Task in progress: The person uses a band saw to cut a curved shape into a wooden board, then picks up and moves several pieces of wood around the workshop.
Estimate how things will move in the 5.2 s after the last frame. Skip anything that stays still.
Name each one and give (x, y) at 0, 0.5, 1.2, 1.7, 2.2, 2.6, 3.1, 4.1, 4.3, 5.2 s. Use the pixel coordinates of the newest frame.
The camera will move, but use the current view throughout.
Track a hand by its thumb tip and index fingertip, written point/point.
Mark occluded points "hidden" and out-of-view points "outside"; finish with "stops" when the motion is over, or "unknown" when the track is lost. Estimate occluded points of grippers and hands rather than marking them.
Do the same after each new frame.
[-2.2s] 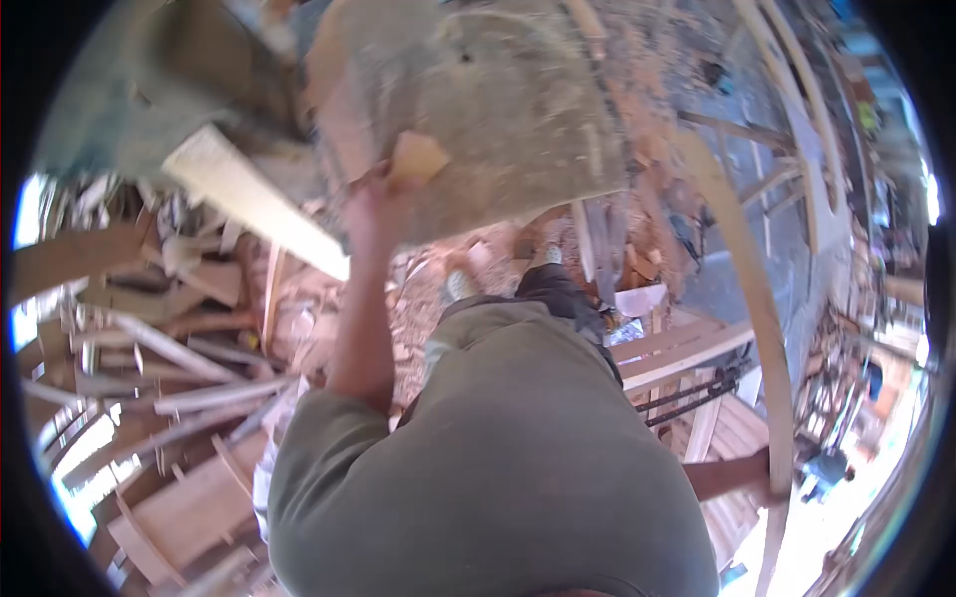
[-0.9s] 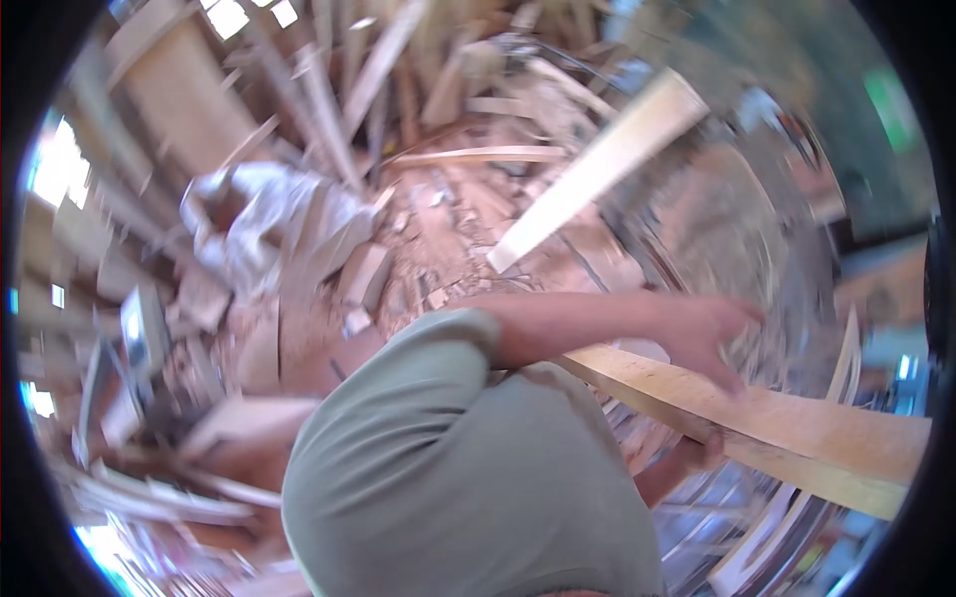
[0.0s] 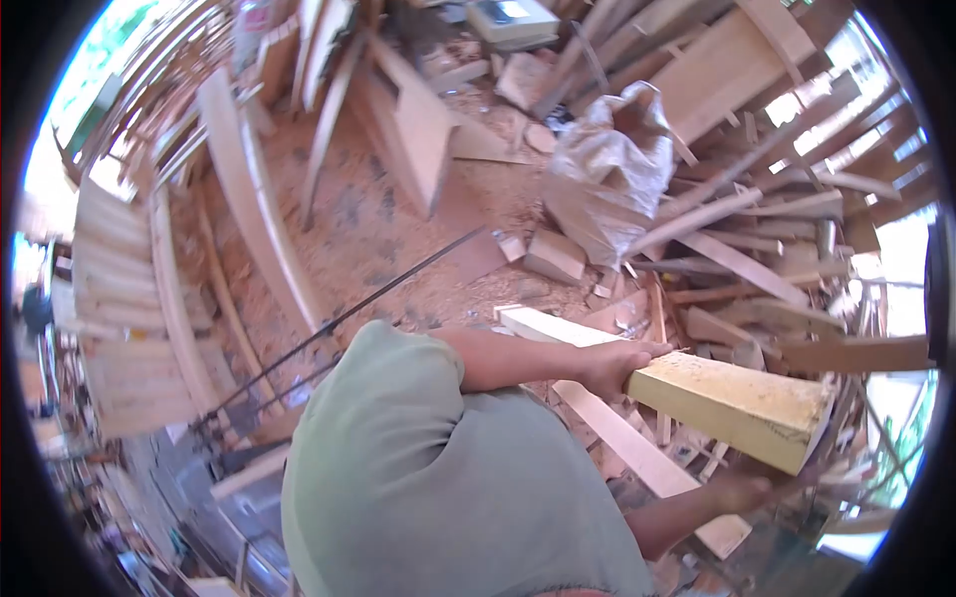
curved wooden board: (657, 376) (533, 292) (511, 319) (525, 370) (544, 442) (606, 400) (646, 392) (492, 316) (455, 308) (381, 305)
left hand: (634, 395)/(667, 379) (548, 308)/(554, 279) (459, 296)/(474, 306) unknown
right hand: (769, 480)/(814, 444) (631, 285)/(655, 241) (586, 317)/(578, 267) unknown

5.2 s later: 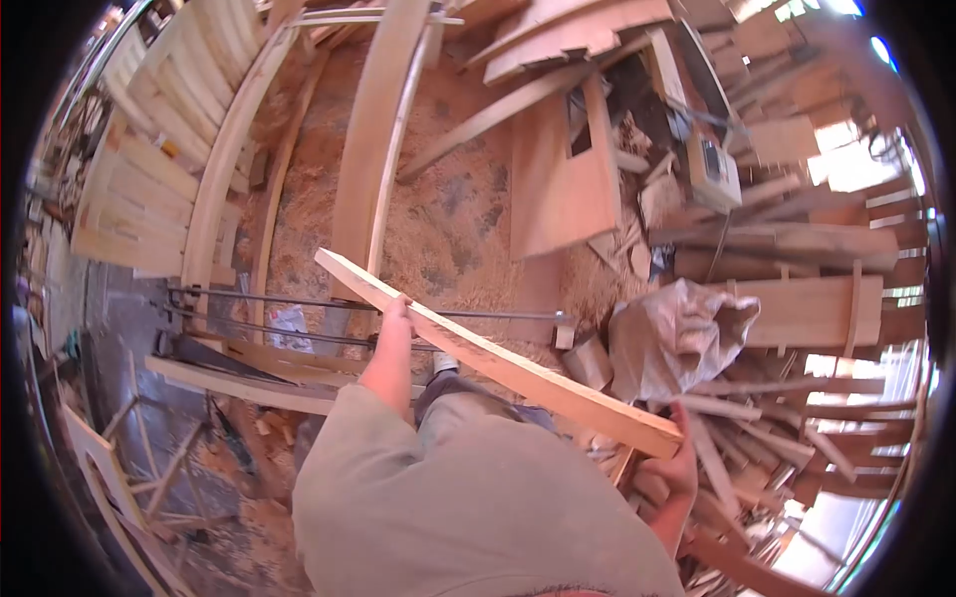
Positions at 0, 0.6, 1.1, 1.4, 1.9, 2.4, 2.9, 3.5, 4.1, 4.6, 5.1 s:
curved wooden board: (493, 361) (384, 283) (367, 269) (375, 263) (374, 255) (357, 258) stops
long straight wooden plank: (242, 387) (242, 387) (242, 387) (242, 387) (242, 387) (242, 387) (242, 387) (242, 387) (227, 435) (231, 440) (271, 482)
left hand: (411, 295)/(413, 300) (385, 378)/(396, 381) (418, 492)/(430, 491) (449, 493)/(454, 492) (453, 497)/(461, 491) (480, 493)/(482, 492) (574, 558)/(569, 556) (548, 487)/(557, 477) (526, 542)/(545, 528) (350, 478)/(363, 474) (326, 422)/(330, 407)
right hand: (645, 460)/(674, 405) (496, 322)/(498, 293) (450, 288)/(450, 267) (457, 263)/(460, 270) (452, 247)/(456, 257) (481, 282)/(485, 282) (399, 414)/(406, 410) (401, 424)/(401, 408) (354, 413)/(354, 381) (377, 417)/(377, 398) (500, 420)/(481, 397)

